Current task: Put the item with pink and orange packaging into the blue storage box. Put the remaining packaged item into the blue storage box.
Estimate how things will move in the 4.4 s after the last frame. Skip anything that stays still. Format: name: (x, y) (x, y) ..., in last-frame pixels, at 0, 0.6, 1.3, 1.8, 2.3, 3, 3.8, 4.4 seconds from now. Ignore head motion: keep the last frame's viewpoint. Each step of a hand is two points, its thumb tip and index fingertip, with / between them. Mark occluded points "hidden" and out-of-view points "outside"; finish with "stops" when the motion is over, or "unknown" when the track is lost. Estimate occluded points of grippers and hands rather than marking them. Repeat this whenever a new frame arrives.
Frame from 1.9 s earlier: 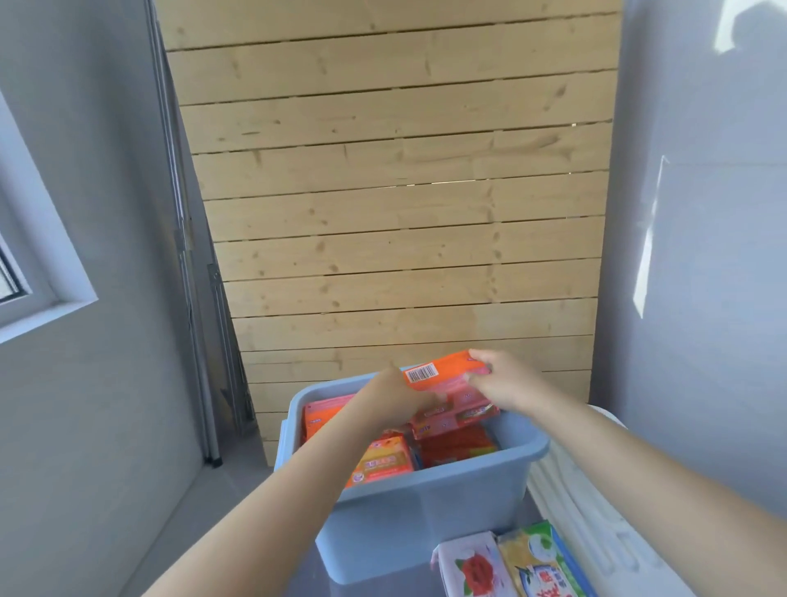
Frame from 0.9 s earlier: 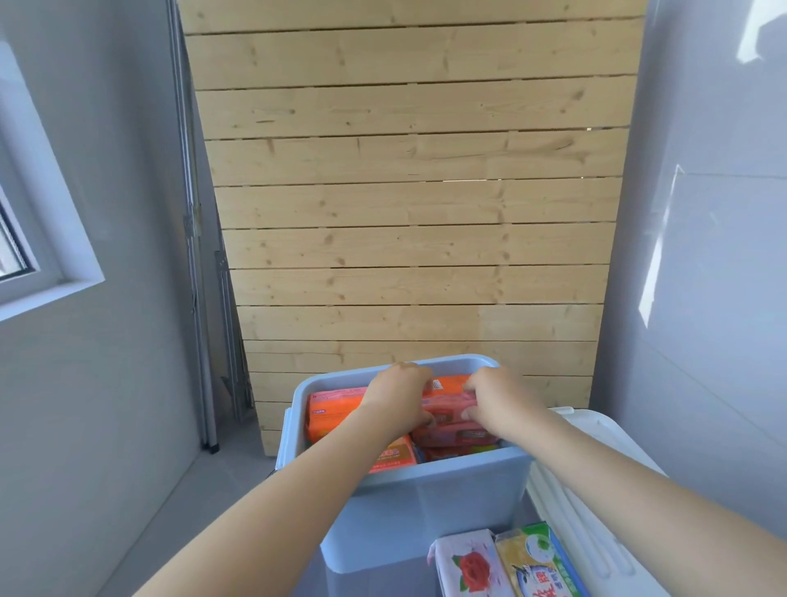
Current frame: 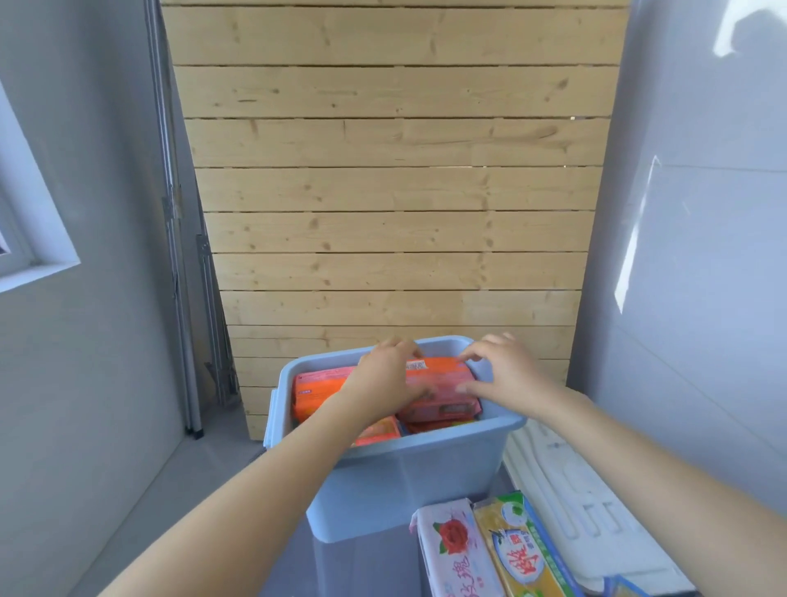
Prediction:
yellow, green and blue soap pack: (523, 550) (514, 548) (506, 543) (524, 518) (609, 569) (562, 438) (561, 438) (533, 445)
yellow, green and blue soap pack: outside outside outside outside outside (462, 404) hidden hidden
left hand: (434, 386)/(422, 353) (461, 562)/(454, 509) (459, 567)/(454, 522) outside/(509, 561) outside (432, 418)/(415, 356) (436, 377)/(429, 404) (488, 360)/(508, 365)
right hand: (453, 386)/(456, 357) (506, 545)/(515, 504) (486, 571)/(520, 535) (517, 514)/(529, 484) (614, 575)/(608, 533) (588, 434)/(569, 400) (579, 427)/(562, 399) (546, 429)/(530, 401)

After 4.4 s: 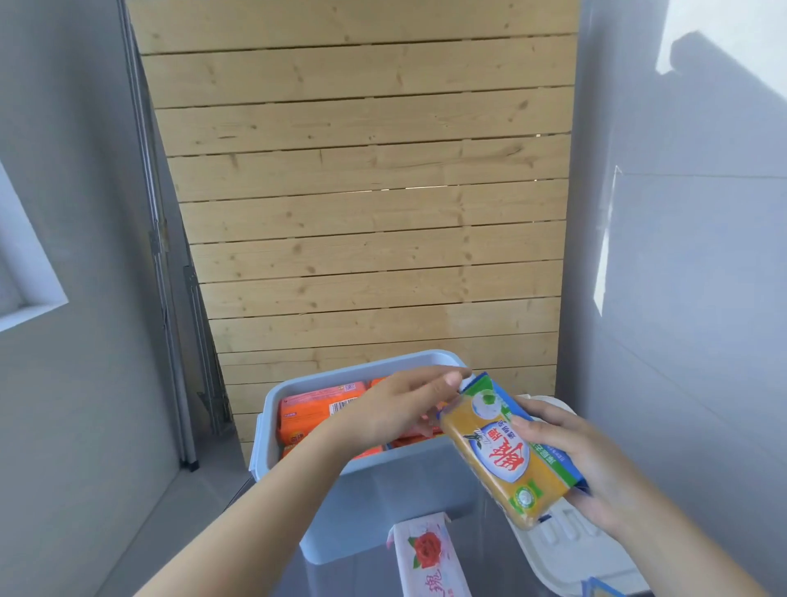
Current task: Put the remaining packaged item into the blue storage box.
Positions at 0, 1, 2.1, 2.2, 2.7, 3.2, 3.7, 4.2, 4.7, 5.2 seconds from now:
yellow, green and blue soap pack: (507, 449) (437, 396) (444, 429) (443, 428) (437, 433) (437, 433) (437, 433) (437, 433) hidden hidden
yellow soap pack with barcode: (603, 590) (603, 590) (603, 590) (603, 590) (603, 590) outside (578, 540) (438, 395) (437, 419) (429, 435)
left hand: (454, 371)/(475, 374) (447, 412)/(444, 355) (420, 381)/(441, 406) (421, 383)/(441, 410) (514, 521)/(538, 518) outside (535, 559)/(534, 469) (438, 415)/(424, 369) (421, 406)/(424, 422) (398, 506)/(414, 487)
right hand: (511, 433)/(498, 407) (525, 375)/(507, 374) (527, 403)/(501, 395) (529, 403)/(502, 396) (578, 516)/(565, 518) outside (572, 490)/(553, 472) (472, 382)/(456, 385) (462, 403)/(448, 405) (461, 479)/(464, 465)

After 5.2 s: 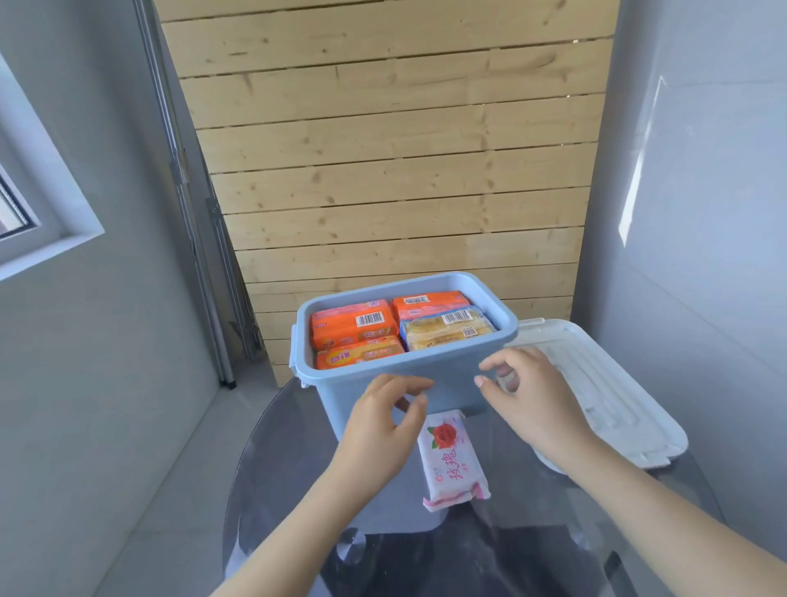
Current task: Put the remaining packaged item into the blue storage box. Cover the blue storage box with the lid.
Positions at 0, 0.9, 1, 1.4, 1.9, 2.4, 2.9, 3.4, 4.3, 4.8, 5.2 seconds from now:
white and pink rose soap pack: (450, 459) (444, 448) (442, 443) (375, 329) (367, 344) (366, 346) (357, 345) (357, 345) (357, 345) hidden hidden
white plastic box lid: (588, 391) (588, 391) (588, 391) (588, 391) (588, 391) (588, 391) (588, 391) (588, 391) (587, 280) (405, 306) (397, 304)
left hand: (421, 394)/(435, 380) (424, 448)/(433, 417) (416, 433)/(422, 400) (348, 310)/(332, 306) (354, 322)/(352, 323) (353, 322)/(353, 318) (474, 377)/(480, 368) (531, 442)/(541, 437) (555, 266)/(553, 214) (280, 256)/(281, 274) (285, 302)/(289, 325)
right hand: (477, 376)/(480, 366) (482, 423)/(497, 415) (477, 419)/(476, 399) (415, 315)/(413, 308) (382, 329)/(378, 316) (384, 326)/(377, 318) (521, 399)/(517, 397) (562, 481)/(576, 485) (693, 280)/(694, 292) (544, 240)/(521, 243) (483, 272)/(484, 267)

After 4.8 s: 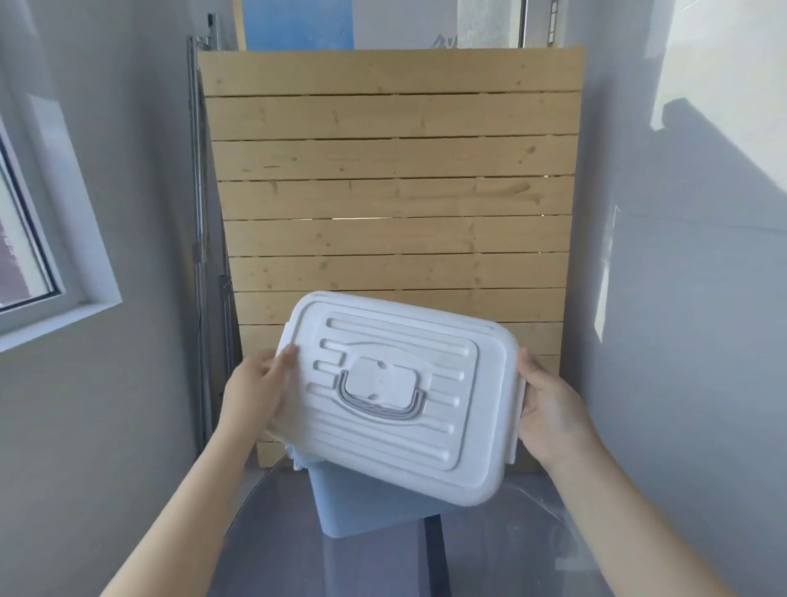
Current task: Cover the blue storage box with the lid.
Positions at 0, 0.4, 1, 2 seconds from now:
left hand: (291, 343)/(288, 357) (288, 383)/(289, 405) (301, 408)/(290, 424) (304, 409)/(295, 415)
right hand: (514, 346)/(495, 347) (466, 365)/(467, 360) (468, 379)/(477, 384) (464, 382)/(478, 399)

